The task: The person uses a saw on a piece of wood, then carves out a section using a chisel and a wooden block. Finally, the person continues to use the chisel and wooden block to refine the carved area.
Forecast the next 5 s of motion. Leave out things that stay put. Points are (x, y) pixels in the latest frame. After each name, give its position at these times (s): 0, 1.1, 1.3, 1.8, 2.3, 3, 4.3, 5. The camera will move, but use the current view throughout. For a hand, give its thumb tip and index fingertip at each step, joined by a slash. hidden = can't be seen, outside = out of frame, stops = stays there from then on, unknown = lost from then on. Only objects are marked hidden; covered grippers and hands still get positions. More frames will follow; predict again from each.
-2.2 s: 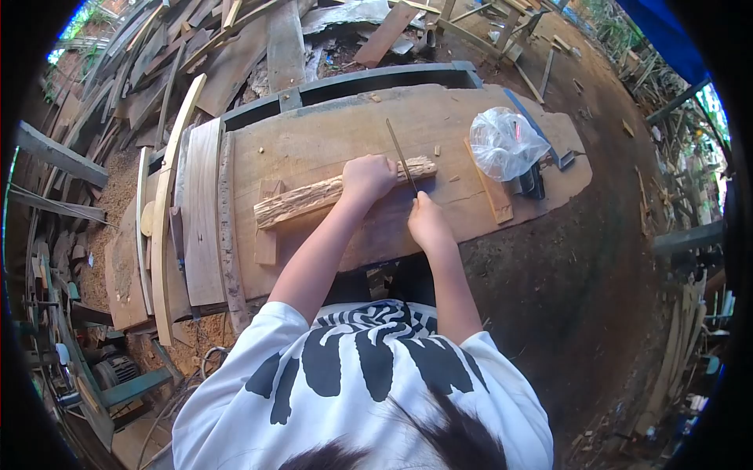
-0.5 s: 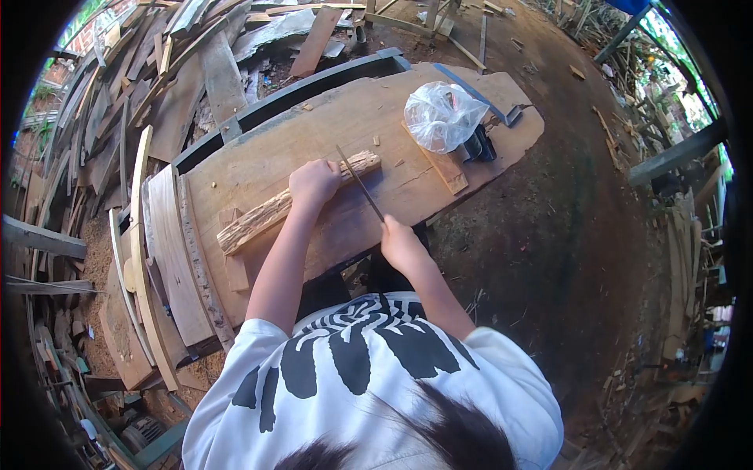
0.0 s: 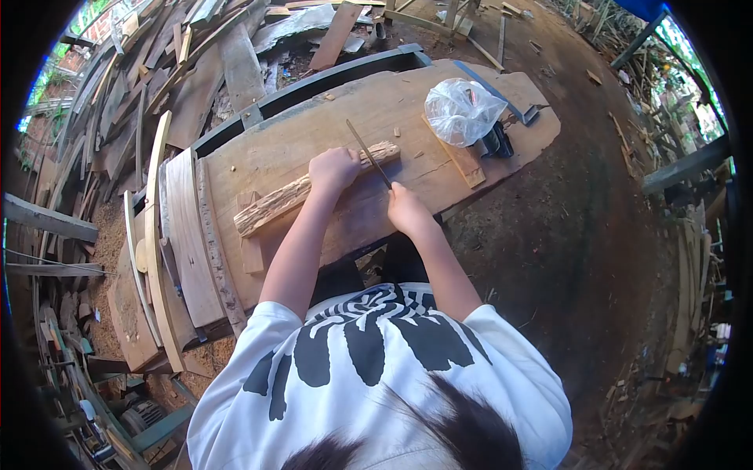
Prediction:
rough worm-eaten wood piece: (306, 188) (305, 186) (305, 186) (306, 183) (307, 183) (325, 241) (321, 267) (211, 174)
blue saw blade with cloth-wrapped handle: (374, 163) (390, 194) (366, 152) (387, 198) (420, 217) (432, 177) stops
left hand: (354, 151)/(345, 165) (350, 149)/(341, 162) (352, 151)/(344, 164) (349, 149)/(341, 161) (351, 150)/(342, 163) (350, 211)/(342, 232) (369, 254)/(353, 256) (230, 180)/(211, 188)
right hand: (391, 191)/(393, 193) (406, 226)/(408, 226) (386, 185)/(387, 184) (400, 231)/(402, 230) (439, 251)/(443, 256) (435, 205)/(451, 194) (383, 247)/(391, 240) (413, 223)/(409, 202)

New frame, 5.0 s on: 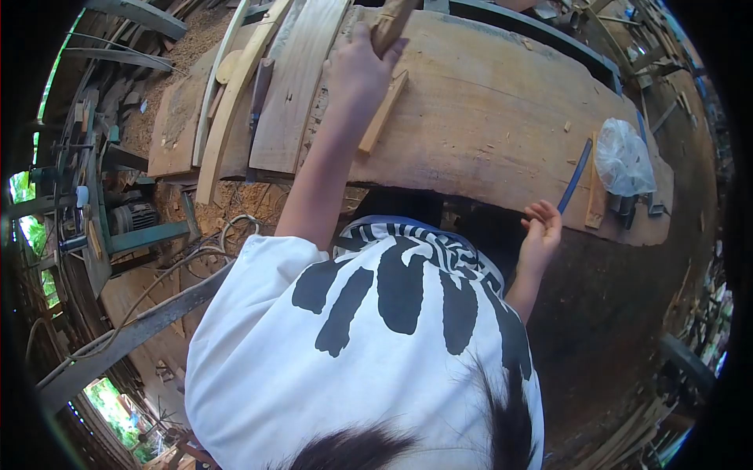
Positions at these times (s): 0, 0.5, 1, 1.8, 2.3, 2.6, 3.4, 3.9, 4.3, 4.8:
rough worm-eaten wood piece: (388, 26) (362, 43) (385, 57) (486, 122) (479, 124) (480, 122) (471, 102) (477, 102) (483, 113) (483, 113)
clear plastic bag: (622, 159) (622, 159) (622, 159) (622, 159) (624, 161) (622, 139) (606, 146) (597, 146) stops
left hand: (410, 47)/(375, 38) (375, 54)/(343, 52) (397, 70)/(361, 61) (510, 155)/(537, 145) (508, 161)/(535, 149) (507, 159)/(532, 147) (506, 155)/(520, 142) (508, 157)/(514, 131) (282, 80)/(256, 86) (271, 89)/(252, 100)
right hand: (535, 220)/(546, 199) (517, 211)/(517, 199) (518, 205)/(518, 197) (537, 210)/(532, 204) (609, 199)/(632, 196) (634, 159)/(644, 150) (568, 149)/(591, 131) (554, 154)/(560, 139) (559, 155)/(564, 143) (570, 157)/(577, 142)

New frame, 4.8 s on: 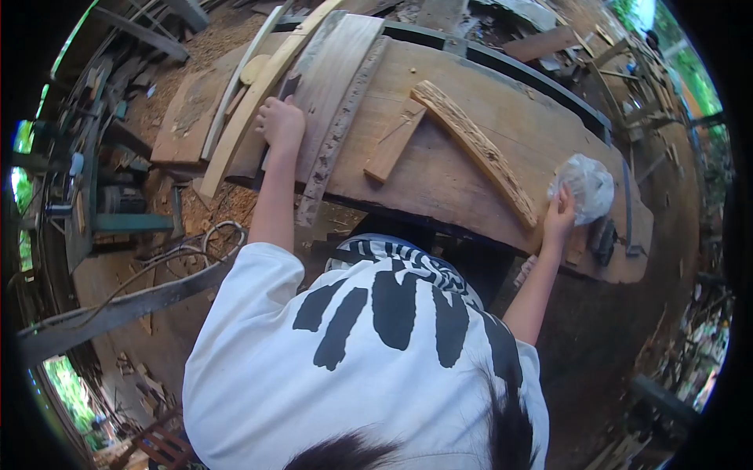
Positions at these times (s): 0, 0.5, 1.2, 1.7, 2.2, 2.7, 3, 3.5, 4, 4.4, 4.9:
rectangular wooden block: (394, 141) (394, 141) (394, 141) (394, 141) (395, 159) (526, 217) (559, 282) (567, 304) (562, 301) (568, 304) (572, 314)
chisel with dark wooden handle: (280, 115) (276, 120) (277, 121) (278, 120) (276, 119) (388, 107) (519, 235) (554, 263) (557, 257) (573, 253) (566, 260)
left hand: (290, 97)/(269, 104) (288, 97)/(269, 104) (288, 97)/(268, 104) (289, 97)/(270, 102) (289, 98)/(271, 99) (385, 113)/(411, 92) (525, 270)/(536, 247) (560, 290)/(567, 280) (562, 288)/(567, 274) (573, 283)/(586, 271) (570, 283)/(582, 277)
right hand: (555, 195)/(563, 182) (538, 391)/(567, 446) (475, 363)/(530, 375) (426, 334)/(425, 333) (411, 153)/(396, 133) (524, 241)/(529, 233) (556, 288)/(550, 277) (563, 306)/(557, 297) (563, 302)/(554, 291) (572, 308)/(563, 293) (566, 313)/(564, 301)

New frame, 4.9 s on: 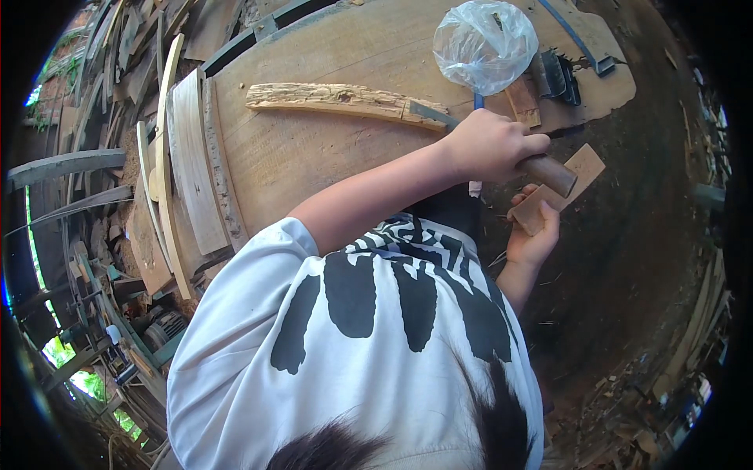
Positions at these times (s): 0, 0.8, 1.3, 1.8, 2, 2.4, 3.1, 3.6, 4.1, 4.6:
rectangular wooden block: (560, 192) (569, 191) (585, 205) (562, 192) (602, 237) (550, 184) (602, 214) (600, 214) (580, 205) (558, 190)
chisel with dark wooden handle: (492, 143) (489, 132) (486, 129) (477, 125) (478, 127) (465, 124) (478, 123) (474, 124) (474, 124) (468, 118)
left hand: (521, 165)/(531, 149) (519, 153)/(526, 135) (516, 152)/(520, 136) (506, 150)/(513, 135) (505, 153)/(513, 138) (496, 154)/(504, 140) (508, 152)/(517, 138) (504, 151)/(513, 139) (500, 151)/(510, 140) (496, 145)/(503, 134)
right hand: (544, 201)/(537, 185) (557, 205)/(552, 182) (585, 229)/(585, 212) (565, 210)/(567, 198) (597, 226)/(596, 220) (544, 203)/(547, 192) (603, 221)/(595, 209) (603, 223)/(594, 209) (583, 214)/(576, 202) (563, 207)/(557, 200)

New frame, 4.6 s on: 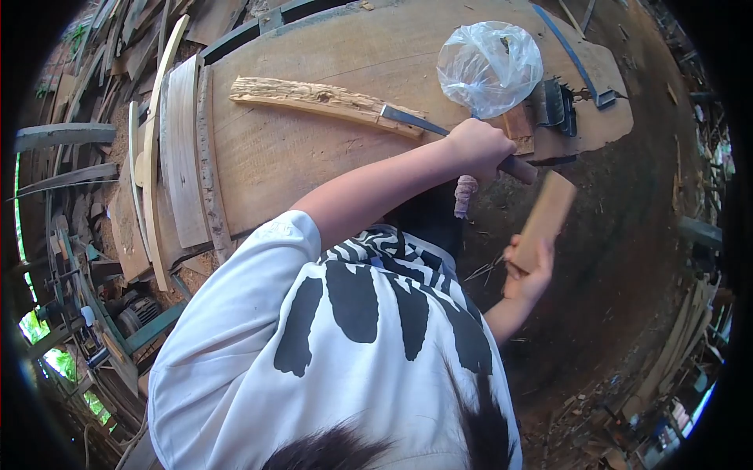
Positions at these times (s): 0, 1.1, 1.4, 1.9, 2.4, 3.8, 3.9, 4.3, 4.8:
rough worm-eaten wood piece: (329, 101) (292, 103) (272, 137) (278, 127) stops
rectangular wooden block: (544, 222) (532, 211) (522, 210) (519, 199) (558, 206) (569, 171) (519, 151) (534, 146) (524, 148)
chisel with dark wooden handle: (462, 140) (310, 125) (303, 151) (344, 142) (432, 116) (432, 114) (429, 114) (427, 112) (418, 109)
left hand: (487, 170)/(496, 159) (361, 129)/(347, 95) (356, 146)/(332, 116) (392, 144)/(386, 125) (474, 133)/(475, 123) (470, 130)/(474, 120) (468, 128)/(472, 119) (463, 126)/(465, 116) (458, 124)/(457, 115)
right hand: (547, 237)/(541, 229) (531, 217)/(524, 205) (520, 217)/(513, 204) (518, 209)/(511, 197) (557, 212)/(555, 207) (565, 173)/(551, 164) (522, 165)/(508, 161) (546, 161)/(530, 158) (537, 157)/(520, 157)

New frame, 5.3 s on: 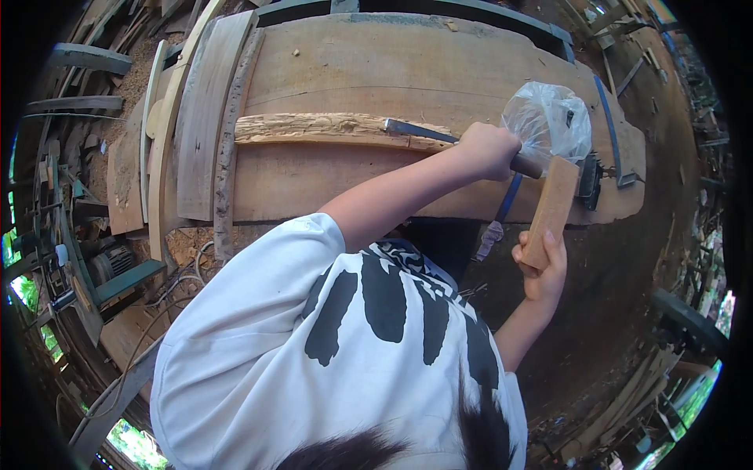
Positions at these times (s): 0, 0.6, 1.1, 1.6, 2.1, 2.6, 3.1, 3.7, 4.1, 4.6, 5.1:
rectangular wooden block: (551, 213) (559, 216) (524, 211) (554, 201) (485, 78) (474, 82) (484, 89) (496, 98) (504, 104) (604, 249) (577, 271)
chisel with dark wooden handle: (467, 145) (463, 146) (459, 143) (468, 137) (412, 68) (431, 71) (474, 92) (482, 104) (488, 128) (477, 169) (462, 175)
left hand: (501, 167)/(505, 160) (494, 170)/(498, 162) (493, 172)/(497, 165) (502, 170)/(502, 150) (446, 82)/(439, 61) (467, 55)/(459, 43) (502, 98)/(500, 81) (503, 115)/(504, 98) (511, 144)/(512, 119) (502, 192)/(506, 178) (484, 202)/(490, 193)
right hand: (553, 228)/(537, 223) (563, 231)/(551, 223) (534, 228)/(521, 224) (553, 203)/(537, 186) (460, 86)/(462, 92) (446, 85)/(453, 95) (452, 91)/(461, 101) (422, 87)/(441, 76) (458, 128)/(463, 114) (603, 268)/(592, 251) (581, 289)/(570, 275)

